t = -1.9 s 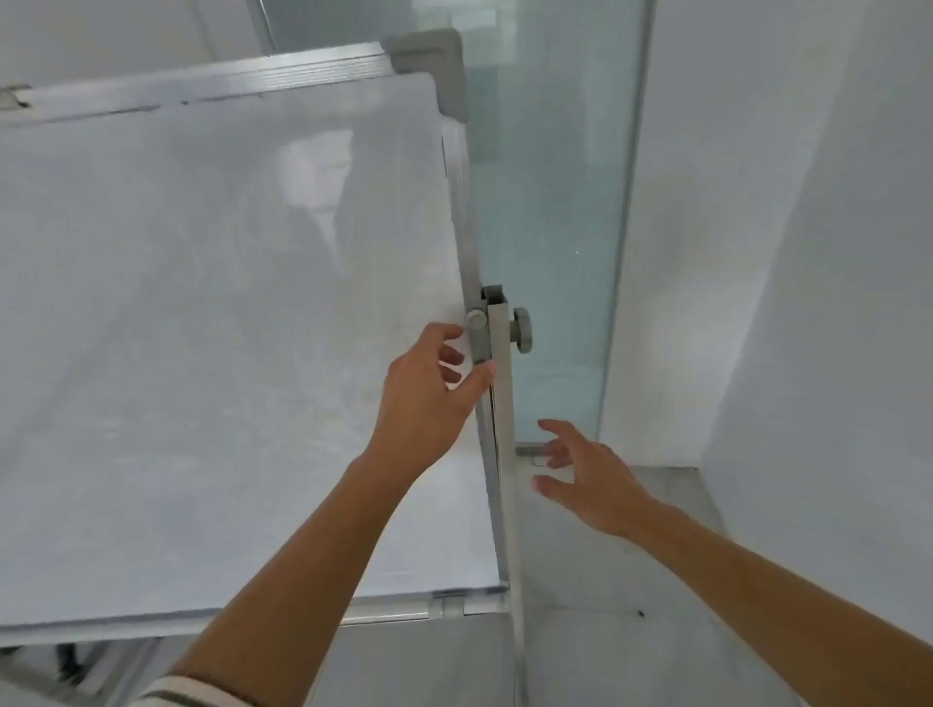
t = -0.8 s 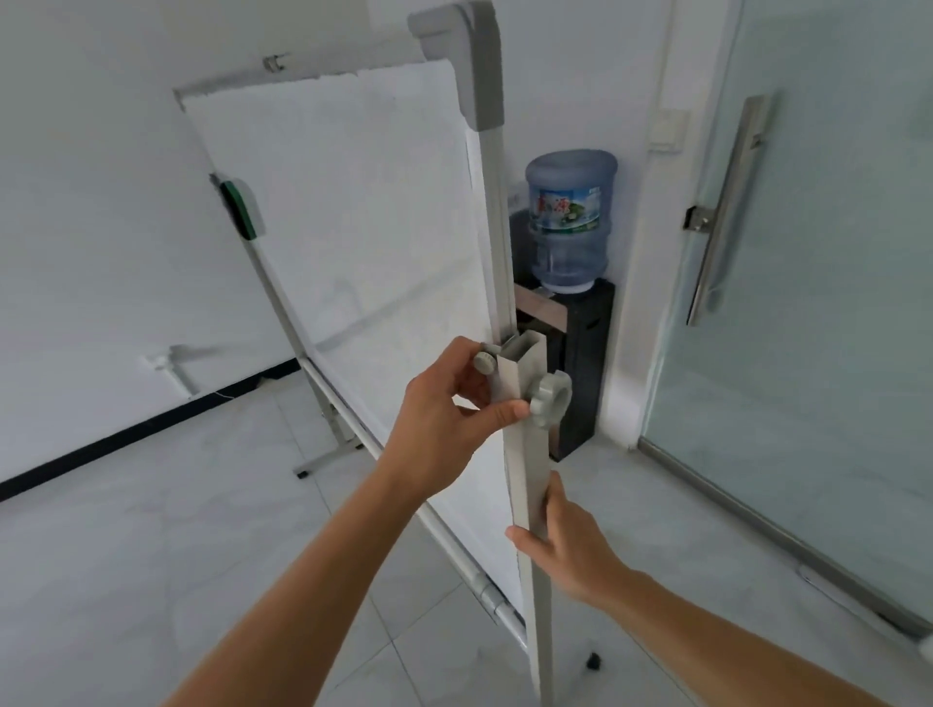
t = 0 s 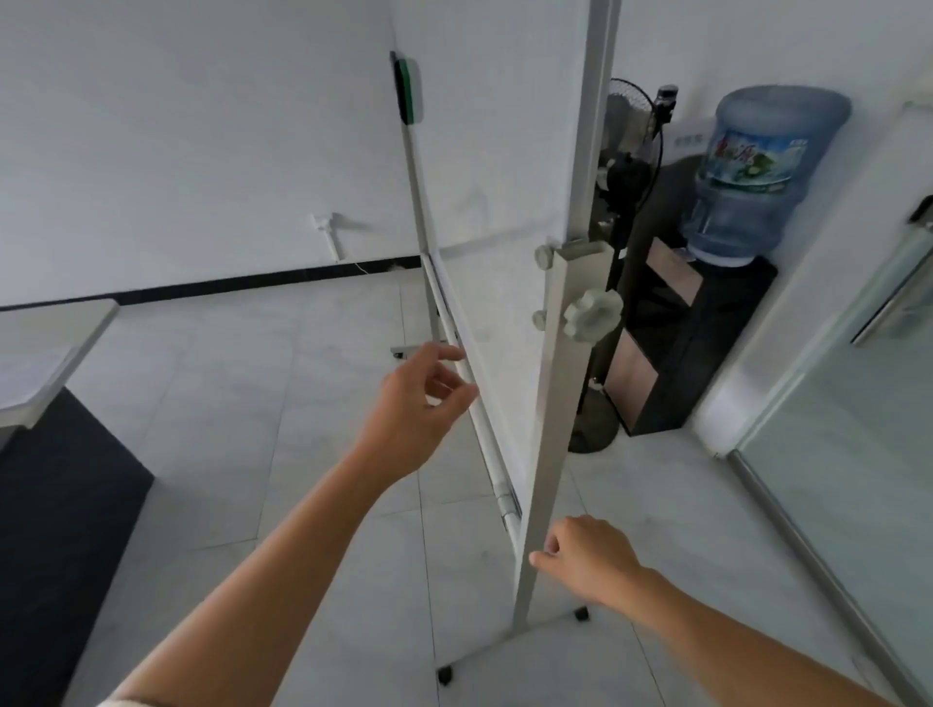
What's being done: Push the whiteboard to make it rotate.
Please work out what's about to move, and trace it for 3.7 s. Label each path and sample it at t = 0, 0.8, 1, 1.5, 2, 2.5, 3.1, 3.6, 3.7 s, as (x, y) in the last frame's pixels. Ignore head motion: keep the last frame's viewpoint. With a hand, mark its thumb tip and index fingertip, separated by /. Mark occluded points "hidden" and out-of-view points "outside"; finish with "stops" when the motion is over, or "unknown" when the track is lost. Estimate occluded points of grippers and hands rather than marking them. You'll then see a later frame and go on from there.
whiteboard on wheeled stand: (488, 219) (488, 219) (488, 219) (488, 219) (488, 219) (488, 219) (488, 219) (383, 95) (373, 98)
left hand: (473, 384)/(468, 360) (22, 638)/(21, 627) (47, 566)/(50, 557) (111, 343)/(112, 338) (181, 242)/(182, 238) (285, 173)/(288, 171) (381, 106)/(400, 98) (380, 108)/(394, 105) (372, 111)/(387, 106)
right hand: (530, 547)/(561, 561) (333, 514)/(339, 509) (332, 460)/(337, 457) (301, 301)/(305, 299) (305, 239)/(307, 235) (362, 202)/(366, 201) (382, 151)/(398, 161) (388, 152)/(391, 161) (381, 155)/(383, 163)

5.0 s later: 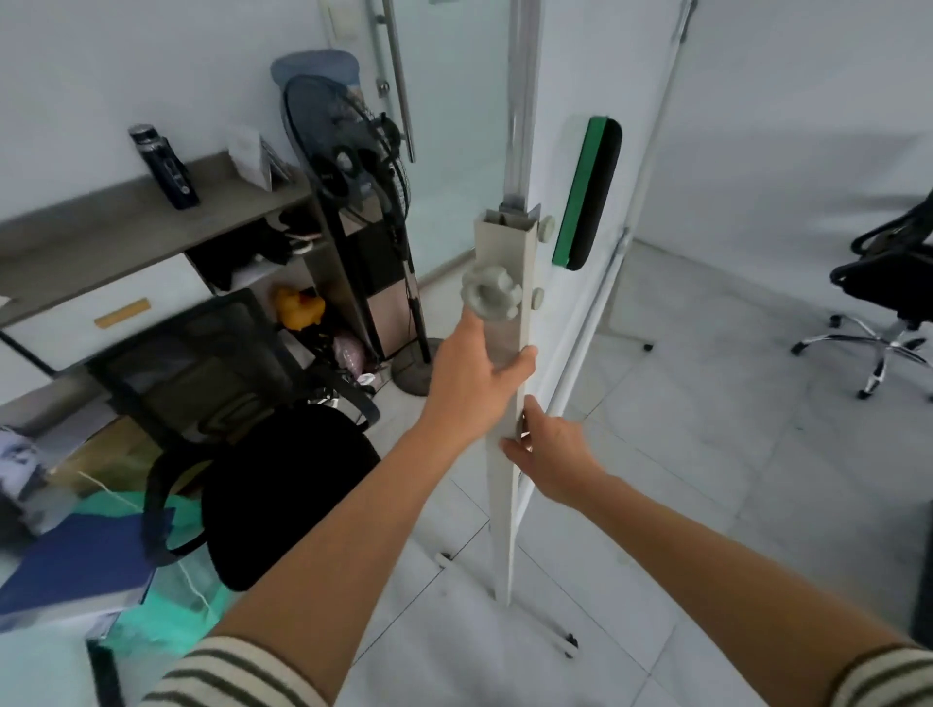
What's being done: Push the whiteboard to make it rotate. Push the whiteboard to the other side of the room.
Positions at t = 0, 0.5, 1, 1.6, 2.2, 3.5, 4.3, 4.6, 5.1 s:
whiteboard on wheeled stand: (590, 233) (619, 445) outside hidden hidden hidden outside stops
left hand: (536, 348)/(511, 315) (506, 635)/(446, 572) unknown
right hand: (503, 439)/(524, 429) (472, 697)/(491, 647) outside unknown

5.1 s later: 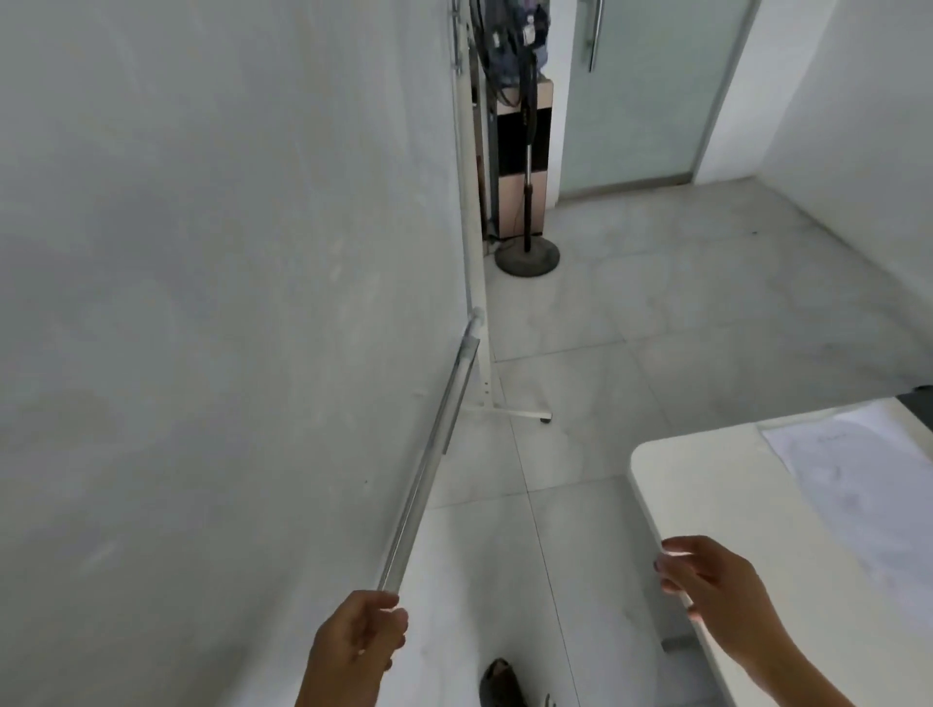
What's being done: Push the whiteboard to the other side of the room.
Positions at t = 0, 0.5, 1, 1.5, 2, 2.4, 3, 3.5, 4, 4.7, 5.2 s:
whiteboard on wheeled stand: (233, 350) (233, 350) (233, 350) (233, 350) (233, 350) (233, 350) (423, 45) (372, 121) (208, 208) hidden hidden
left hand: (399, 623)/(401, 619) (433, 381)/(428, 385) (471, 244)/(465, 256) (499, 185)/(498, 179) (500, 125)/(494, 130) (476, 64)/(464, 60) (447, 59)/(443, 62) (392, 119)/(390, 122) (234, 137)/(210, 130) unknown
right hand: (660, 563)/(658, 554) (571, 328)/(570, 327) (561, 232)/(560, 232) (593, 179)/(591, 178) (524, 152)/(521, 151) (472, 147)/(467, 149) (477, 160)/(445, 167) (438, 215)/(405, 229) (374, 319)/(335, 341) outside outside

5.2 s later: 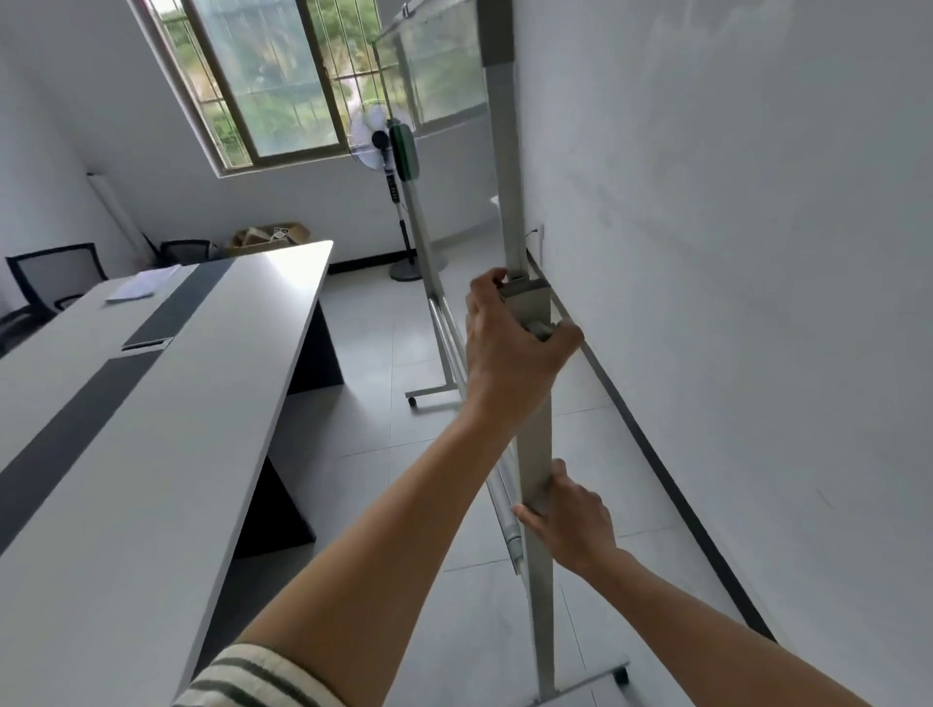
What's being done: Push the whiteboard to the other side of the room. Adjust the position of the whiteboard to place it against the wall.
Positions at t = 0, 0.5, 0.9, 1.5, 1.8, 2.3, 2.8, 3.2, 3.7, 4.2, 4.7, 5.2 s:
whiteboard on wheeled stand: (469, 255) (448, 174) (427, 143) (422, 121) (419, 114) (410, 104) (406, 97) (398, 96) (390, 94) (390, 91) (349, 191) (349, 191)
left hand: (571, 324)/(518, 274) (511, 206)/(478, 182) (482, 163)/(457, 147) (463, 131)/(444, 121) (459, 120)/(440, 116) (458, 107)/(439, 105) (447, 100)/(433, 97) (440, 98)/(426, 97) (438, 93)/(426, 93) (436, 90)/(424, 90) (429, 96)/(420, 93) (391, 158)/(389, 160)
right hand: (510, 502)/(543, 470) (484, 348)/(504, 332) (466, 280)/(483, 268) (456, 223)/(464, 215) (453, 206)/(460, 201) (452, 180)/(458, 177) (447, 164)/(448, 162) (439, 156)/(439, 155) (437, 147)/(437, 147) (435, 140)/(435, 142) (439, 148)/(447, 151) (425, 172)/(427, 174)

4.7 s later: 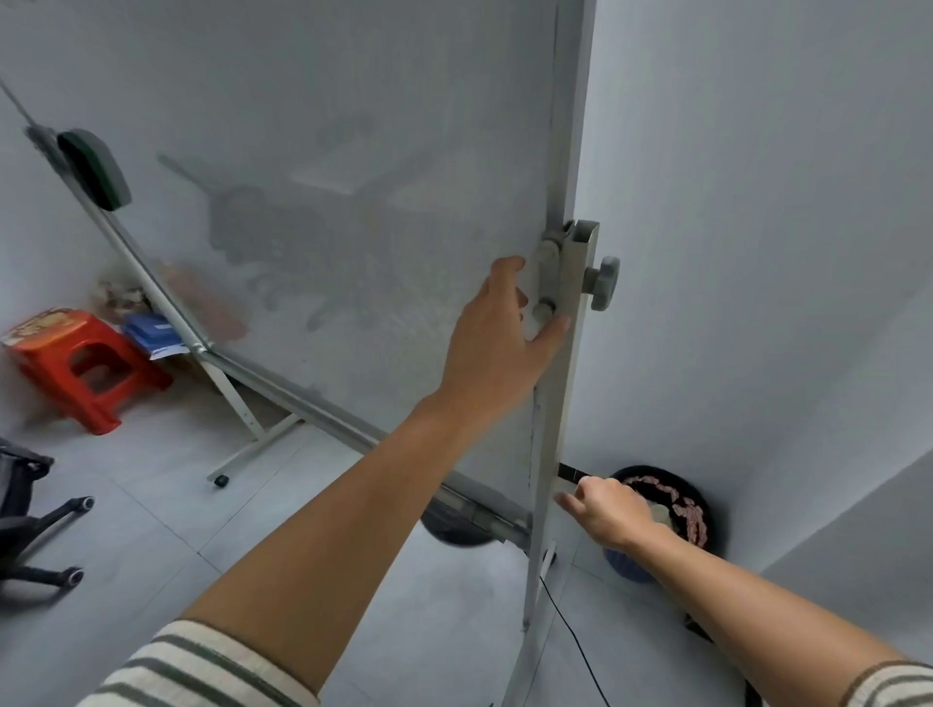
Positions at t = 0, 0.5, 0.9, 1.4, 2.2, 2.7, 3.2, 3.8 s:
whiteboard on wheeled stand: (335, 219) (335, 219) (335, 219) (335, 219) (335, 219) (99, 168) (71, 185) (17, 201)
left hand: (567, 315)/(527, 266) (145, 621)/(148, 614) outside outside outside/(5, 258) (65, 192)/(83, 180) (50, 217)/(59, 203) (15, 231)/(38, 229)
right hand: (553, 490)/(584, 512) (394, 622)/(406, 620) (291, 595)/(297, 593) (209, 434)/(215, 433) (107, 323)/(107, 319) (101, 257)/(115, 256) (85, 265)/(108, 268) (40, 296)/(73, 283)

